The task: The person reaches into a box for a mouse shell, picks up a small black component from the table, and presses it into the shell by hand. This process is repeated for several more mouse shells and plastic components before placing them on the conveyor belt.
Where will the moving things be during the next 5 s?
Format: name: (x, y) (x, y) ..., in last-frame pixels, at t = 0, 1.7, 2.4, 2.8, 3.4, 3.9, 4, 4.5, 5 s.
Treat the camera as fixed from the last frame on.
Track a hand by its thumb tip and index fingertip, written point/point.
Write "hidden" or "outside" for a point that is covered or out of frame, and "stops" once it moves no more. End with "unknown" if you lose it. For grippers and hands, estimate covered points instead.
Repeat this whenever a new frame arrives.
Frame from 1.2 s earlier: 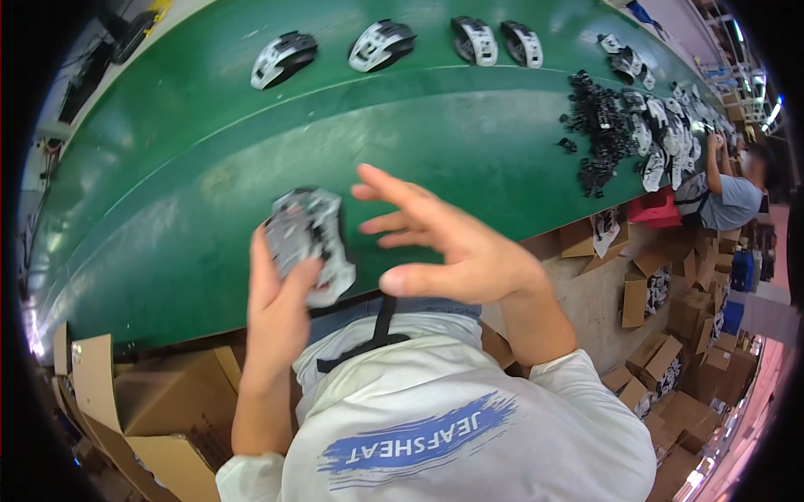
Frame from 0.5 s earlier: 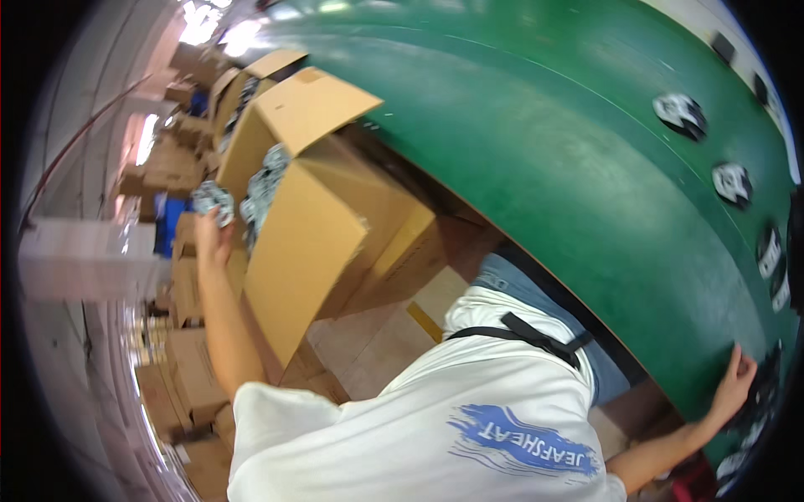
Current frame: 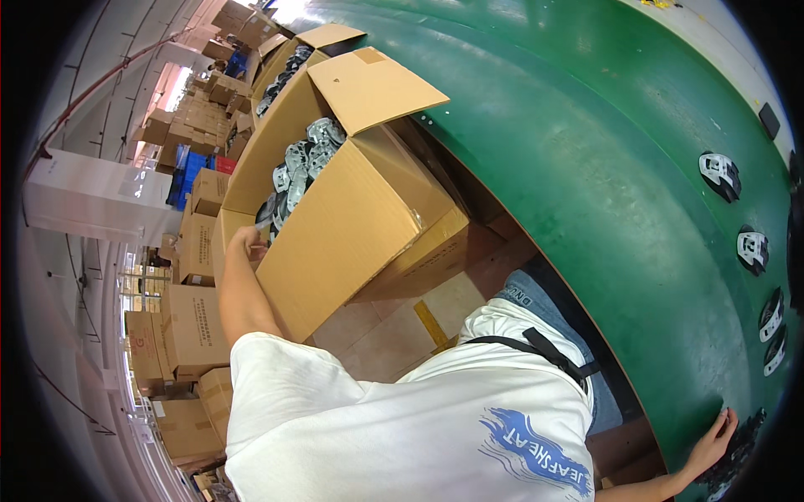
black and white mouse shell: (720, 174) (700, 320) (683, 327) (680, 321) (678, 319) (627, 283) (585, 251) (210, 182) hidden
small black plastic component: hidden (705, 316) (691, 328) (688, 322) (681, 317) hidden hidden hidden hidden
left hand: (257, 234)/(260, 234) (699, 277)/(728, 296) (691, 272)/(717, 297) (672, 323)/(693, 297) (664, 315)/(689, 289) (626, 297)/(646, 243) (585, 268)/(597, 203) (206, 187)/(189, 174) (218, 180)/(205, 170)
right hand: (725, 412)/(730, 409) (700, 328)/(711, 332) (704, 348)/(726, 318) (695, 342)/(720, 318) (669, 333)/(714, 311) (655, 365)/(708, 310) (709, 361)/(724, 345) (732, 394)/(738, 390) (708, 383)/(717, 374)

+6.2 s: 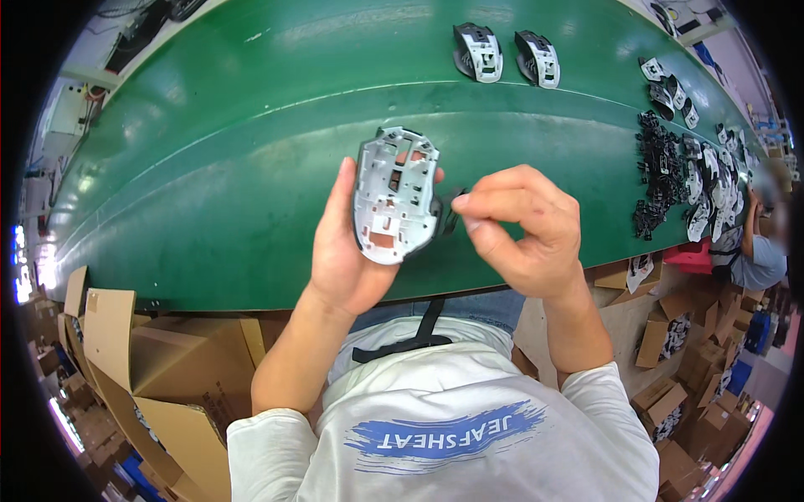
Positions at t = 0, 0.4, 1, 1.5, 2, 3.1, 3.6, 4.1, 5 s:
black and white mouse shell: (397, 196) (419, 219) (432, 226) (428, 212) (422, 201) (203, 350) hidden hidden hidden
black and white mouse shell: (477, 51) (477, 51) (477, 51) (477, 51) (477, 51) (477, 51) (477, 51) (477, 51) (401, 58)
small black plastic component: (455, 210) (418, 211) (428, 222) (430, 210) (418, 200) hidden hidden hidden hidden
small black plastic component: hidden hidden hidden hidden hidden hidden hidden (583, 183) (518, 179)
left hand: (343, 163)/(410, 146) (376, 194)/(438, 171) (371, 199)/(428, 170) (421, 240)/(421, 190) (407, 226)/(405, 190) (185, 370)/(175, 314) (137, 344)/(82, 325) (66, 333)/(51, 311) (392, 82)/(391, 42)
right hand: (471, 218)/(461, 204) (435, 212)/(432, 193) (460, 240)/(453, 219) (456, 218)/(458, 152) (433, 226)/(440, 150) (543, 159)/(547, 119) (627, 216)/(640, 209) (574, 186)/(576, 173) (514, 191)/(515, 180)

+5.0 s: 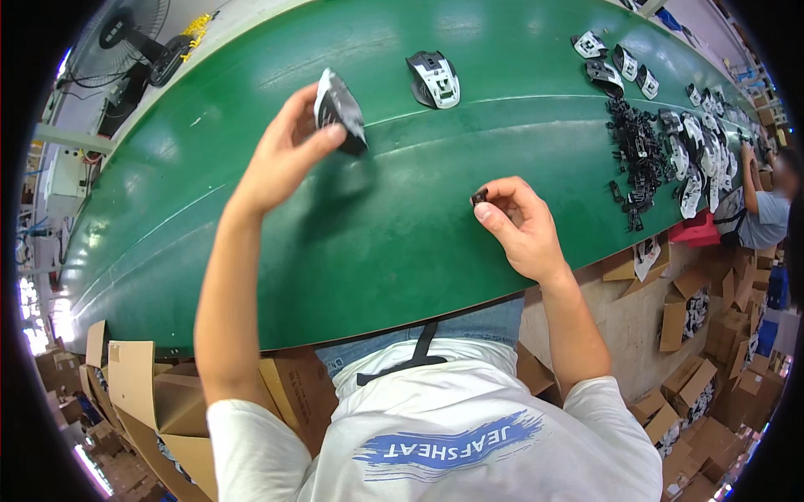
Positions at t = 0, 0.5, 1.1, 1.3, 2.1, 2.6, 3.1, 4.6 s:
black and white mouse shell: (339, 113) (370, 266) (351, 217) (351, 221) (365, 248) (373, 280) (384, 287) (395, 273)
small black plastic component: (480, 198) (413, 260) (449, 229) (448, 224) (482, 216) (395, 301) (388, 285) (398, 267)
left hand: (339, 134)/(338, 93) (330, 257)/(379, 222) (344, 253)/(377, 236) (372, 231)/(329, 193) (357, 256)/(363, 213) (347, 309)/(375, 222) (354, 313)/(390, 238) (398, 287)/(387, 237)
right hand: (476, 211)/(477, 200) (424, 265)/(417, 240) (454, 225)/(449, 207) (465, 227)/(475, 201) (487, 219)/(489, 212) (416, 294)/(414, 281) (402, 282)/(405, 279) (409, 267)/(406, 214)

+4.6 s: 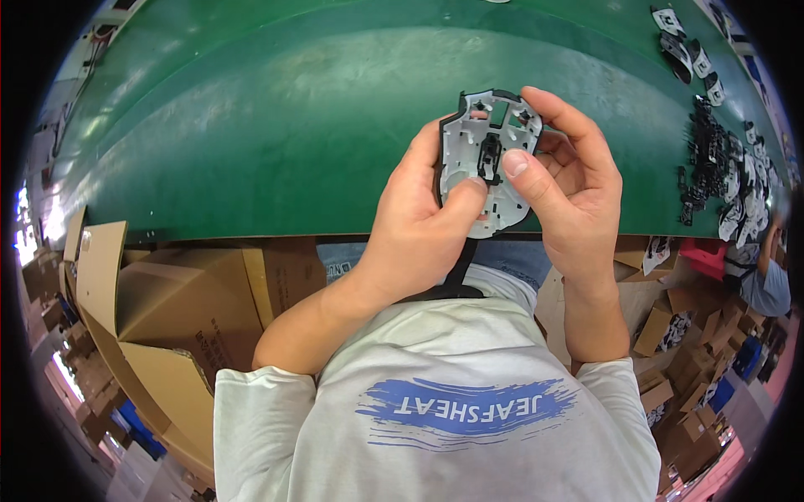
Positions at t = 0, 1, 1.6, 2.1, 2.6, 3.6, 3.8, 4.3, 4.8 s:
black and white mouse shell: (487, 162) (482, 156) (355, 180) (83, 356) (184, 398) hidden hidden hidden hidden
black and white mouse shell: outside outside outside outside outside outside outside (557, 9) (565, 89)
small black plastic component: (490, 157) (478, 156) (362, 187) (83, 354) hidden hidden hidden hidden hidden
small black plastic component: hidden hidden hidden (664, 135) (625, 85) (597, 163) (538, 95) (555, 82) (575, 79)
left hand: (477, 183)/(472, 119) (454, 176)/(457, 123) (292, 200)/(330, 126) (78, 394)/(66, 363) (162, 392)/(169, 388) outside outside outside (522, 72)/(537, 51)
right hand: (508, 160)/(519, 97) (487, 179)/(527, 92) (608, 153)/(623, 110) (670, 133)/(672, 123) (630, 96)/(627, 76) (597, 157)/(599, 155) (551, 101)/(554, 100) (564, 85)/(565, 82) (580, 83)/(575, 75)

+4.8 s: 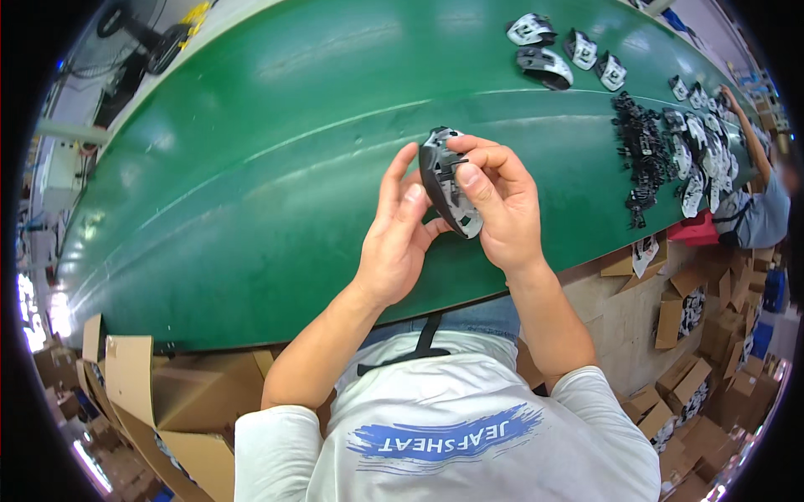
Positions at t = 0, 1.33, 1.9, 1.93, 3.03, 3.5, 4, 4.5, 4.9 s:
black and white mouse shell: (450, 182) (404, 257) (419, 266) (421, 266) (402, 249) (412, 241) (377, 283) (156, 468) hidden
small black plastic component: (457, 168) (404, 254) (415, 261) (418, 262) (403, 246) (410, 243) (381, 277) hidden hidden
left hand: (411, 182)/(428, 150) (356, 255)/(396, 214) (381, 260)/(411, 220) (383, 259)/(412, 222) (396, 267)/(388, 222) (400, 264)/(388, 223) (373, 296)/(357, 241) (163, 458)/(141, 449) (127, 451)/(107, 444)
right hand: (460, 172)/(458, 163) (420, 254)/(431, 251) (436, 260)/(434, 249) (439, 262)/(434, 249) (421, 268)/(420, 198) (422, 260)/(424, 196) (410, 304)/(391, 216) (634, 219)/(649, 207) (576, 190)/(587, 178)

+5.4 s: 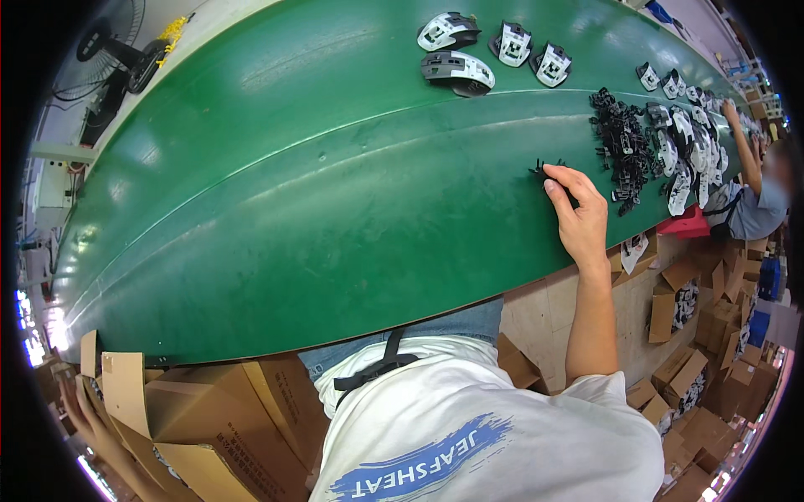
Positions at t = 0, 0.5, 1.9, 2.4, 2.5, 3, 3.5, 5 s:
black and white mouse shell: (457, 72) (453, 74) (336, 270) (335, 310) (356, 317) (336, 284) (355, 293) (376, 304)
small black plastic component: (539, 172) (498, 182) hidden (387, 289) (375, 288) (366, 277) (362, 287) (376, 295)
left hand: (75, 399)/(60, 381) (440, 81)/(459, 49) (300, 257)/(349, 228) (339, 342)/(321, 260) (349, 361)/(332, 290) (307, 300)/(330, 233) (333, 312)/(347, 242) (341, 325)/(361, 241)
right hand: (546, 181)/(547, 165) (526, 189)/(526, 178) (508, 241)/(510, 231) (396, 282)/(392, 260) (384, 274)/(382, 251) (384, 283)/(384, 265) (373, 269)/(374, 261) (401, 296)/(393, 222)

